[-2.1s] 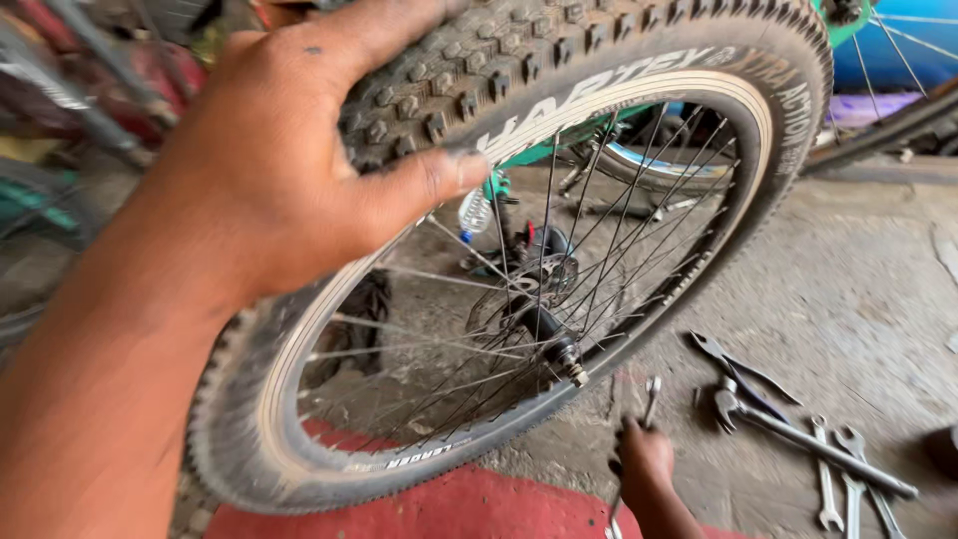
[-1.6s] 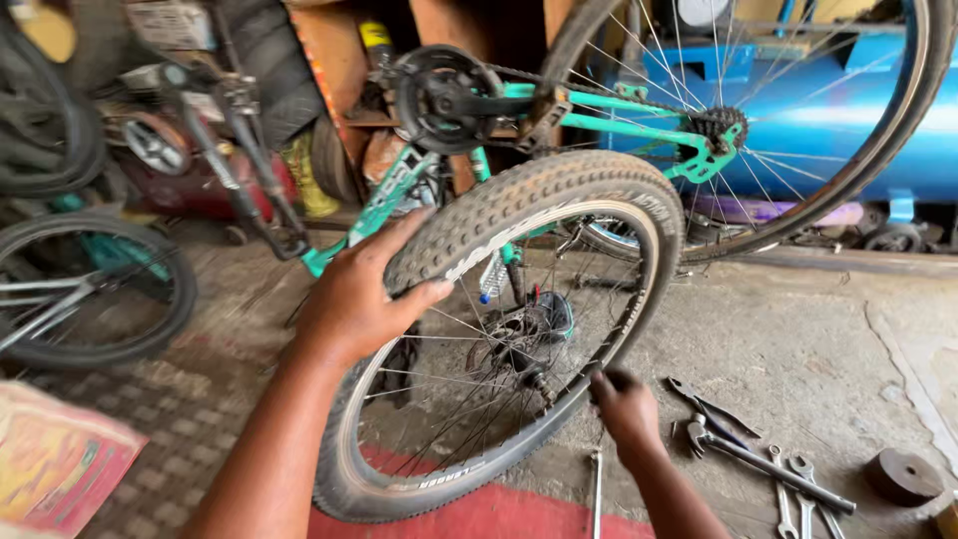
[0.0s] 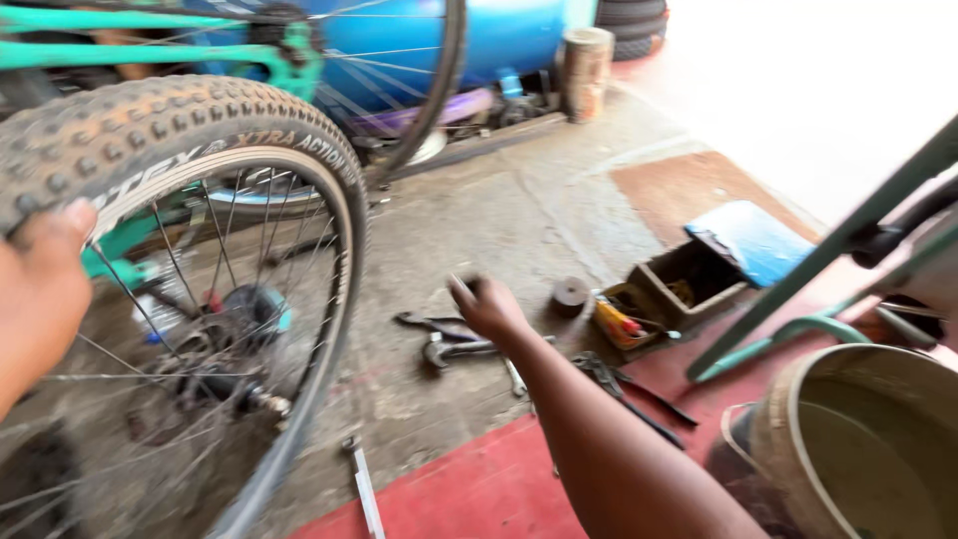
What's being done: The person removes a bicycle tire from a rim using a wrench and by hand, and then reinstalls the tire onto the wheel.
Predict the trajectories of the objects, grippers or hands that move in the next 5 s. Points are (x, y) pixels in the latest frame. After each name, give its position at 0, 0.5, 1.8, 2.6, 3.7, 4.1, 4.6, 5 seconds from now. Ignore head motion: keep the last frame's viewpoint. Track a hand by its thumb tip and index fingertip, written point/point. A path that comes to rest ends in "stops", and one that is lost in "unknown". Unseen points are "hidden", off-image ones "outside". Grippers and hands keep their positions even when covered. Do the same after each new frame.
bicycle wheel with knobby tire: (150, 329) (351, 263) (312, 271) (308, 271) outside outside outside outside
metal tire levers: hidden hidden hidden (610, 301) (373, 491) (401, 491) hidden hidden
left hand: (87, 222)/(12, 165) (376, 154)/(355, 104) (323, 155)/(305, 175) (312, 142)/(288, 150) outside unknown
right hand: (448, 282)/(463, 298) (623, 332)/(644, 320) (637, 318)/(640, 308) (622, 313)/(621, 305) (392, 476)/(389, 475) (379, 448)/(389, 440) (120, 118)/(137, 125) (98, 350)/(144, 357)

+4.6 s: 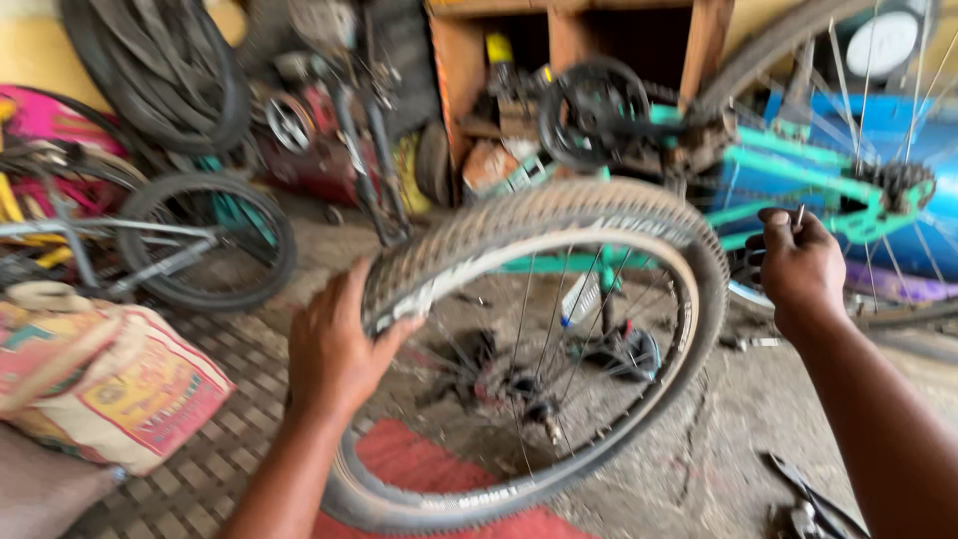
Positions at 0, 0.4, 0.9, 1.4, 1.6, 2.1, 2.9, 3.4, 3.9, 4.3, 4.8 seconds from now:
bicycle wheel with knobby tire: (521, 364) (492, 385) (495, 374) (485, 382) (474, 394) (459, 389) (470, 391) (481, 391) (466, 386) stops
small metal valve tool: (798, 219) hidden hidden hidden hidden hidden hidden (441, 342) (429, 349) stops
left hand: (420, 316)/(376, 251) (350, 376)/(302, 311) (320, 391)/(267, 330) (368, 359)/(296, 282) (329, 351)/(260, 301) (297, 366)/(240, 334) (349, 350)/(300, 285) (349, 348)/(298, 285) (362, 352)/(308, 284) (373, 352)/(320, 282) (378, 353)/(326, 283)
right hand: (773, 224)/(764, 229) (641, 323)/(643, 342) (625, 342)/(603, 335) (414, 365)/(427, 347) (440, 354)/(449, 340) (545, 320)/(531, 323) (467, 294)/(464, 301) (445, 361)/(452, 352) (430, 368)/(432, 348) (422, 361)/(425, 344) (426, 360)/(426, 338)

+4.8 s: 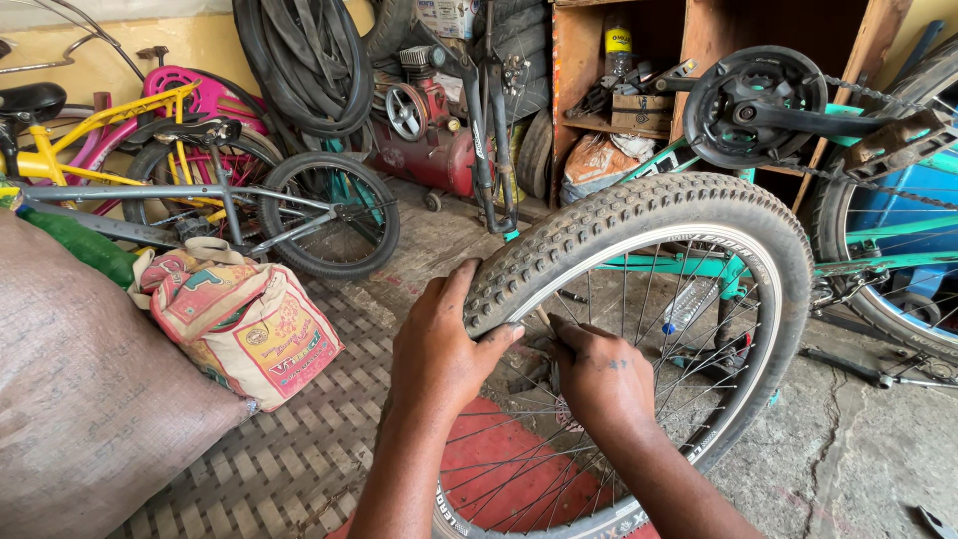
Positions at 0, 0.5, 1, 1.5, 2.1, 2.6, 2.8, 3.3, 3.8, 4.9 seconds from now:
small metal valve tool: (555, 334) (555, 333) (558, 336) (559, 334) (561, 334) (563, 334) (564, 333) (580, 338) (585, 339) (593, 340)
left hand: (516, 333)/(469, 259) (519, 332)/(473, 259) (521, 333)/(475, 257) (523, 333)/(475, 257) (525, 335)/(479, 259) (529, 335)/(480, 259) (531, 334)/(481, 260) (542, 359)/(499, 259) (545, 357)/(511, 258) (553, 360)/(519, 260)
right hand: (554, 345)/(551, 323) (559, 342)/(554, 323) (549, 342)/(560, 334) (552, 339)/(561, 330) (558, 340)/(562, 326) (566, 342)/(566, 327) (565, 340)/(570, 329) (575, 346)/(587, 342) (572, 343)/(594, 336) (589, 345)/(601, 341)

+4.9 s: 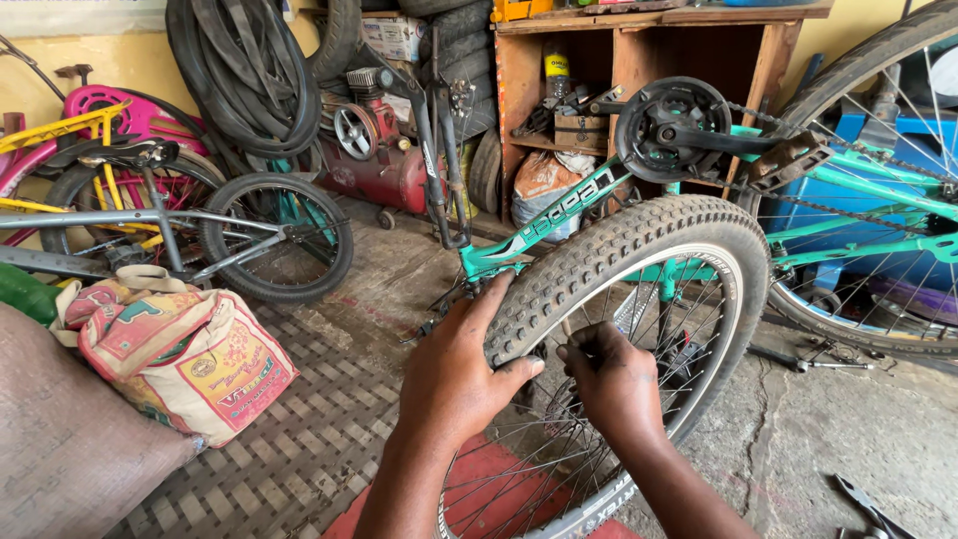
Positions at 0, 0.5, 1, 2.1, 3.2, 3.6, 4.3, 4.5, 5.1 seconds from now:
bicycle wheel with knobby tire: (596, 382) (597, 381) (593, 381) (596, 384) (593, 386) (585, 392) (623, 397) (672, 393) (789, 340)
small metal valve tool: (570, 346) (565, 346) (565, 344) (568, 344) (565, 347) (600, 356) hidden hidden hidden
left hand: (538, 367)/(502, 269) (533, 366)/(498, 270) (533, 366)/(497, 270) (533, 368)/(497, 271) (532, 372)/(496, 274) (526, 361)/(491, 272) (623, 337)/(605, 256) (692, 337)/(680, 258) (776, 343)/(771, 264)
right hand: (566, 351)/(578, 346) (559, 353)/(572, 334) (559, 349)/(569, 335) (561, 349)/(569, 334) (566, 352)/(569, 343) (600, 361)/(601, 350) (840, 297)/(845, 282) outside unknown

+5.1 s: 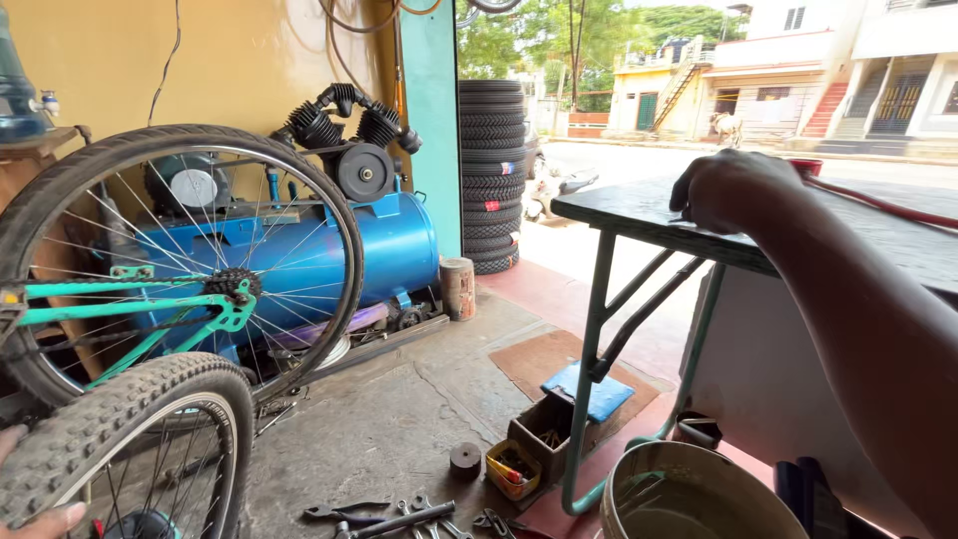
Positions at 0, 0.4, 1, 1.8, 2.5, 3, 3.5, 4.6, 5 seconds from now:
bicycle wheel with knobby tire: (127, 472) outside outside hidden hidden hidden hidden outside hidden
left hand: (110, 487)/(54, 412) (72, 528)/outside unknown
right hand: (705, 209)/(679, 210) (426, 262)/(424, 250) outside/(12, 403) outside outside outside outside outside outside

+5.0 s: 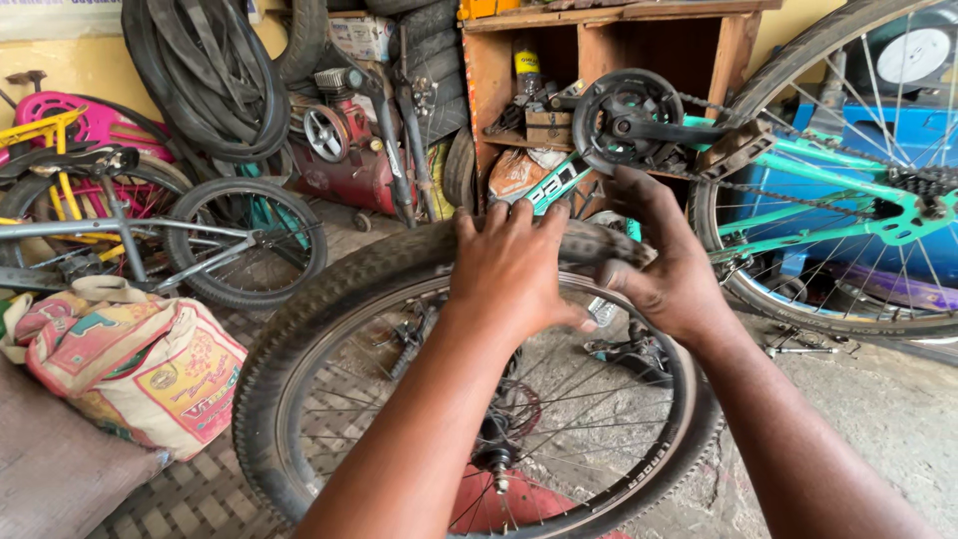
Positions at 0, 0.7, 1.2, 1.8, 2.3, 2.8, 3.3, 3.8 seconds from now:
bicycle wheel with knobby tire: (479, 392) (447, 391) (472, 394) (443, 388) (513, 380) (550, 355) (564, 354) (576, 353)
left hand: (586, 333)/(552, 200) (510, 278)/(469, 223) (514, 324)/(467, 205) (537, 290)/(493, 239) (524, 277)/(484, 209) (620, 255)/(604, 205) unknown
right hand: (598, 287)/(623, 175) (603, 304)/(630, 272) (581, 317)/(606, 214) (642, 331)/(663, 294) (763, 258)/(767, 231) outside outside outside

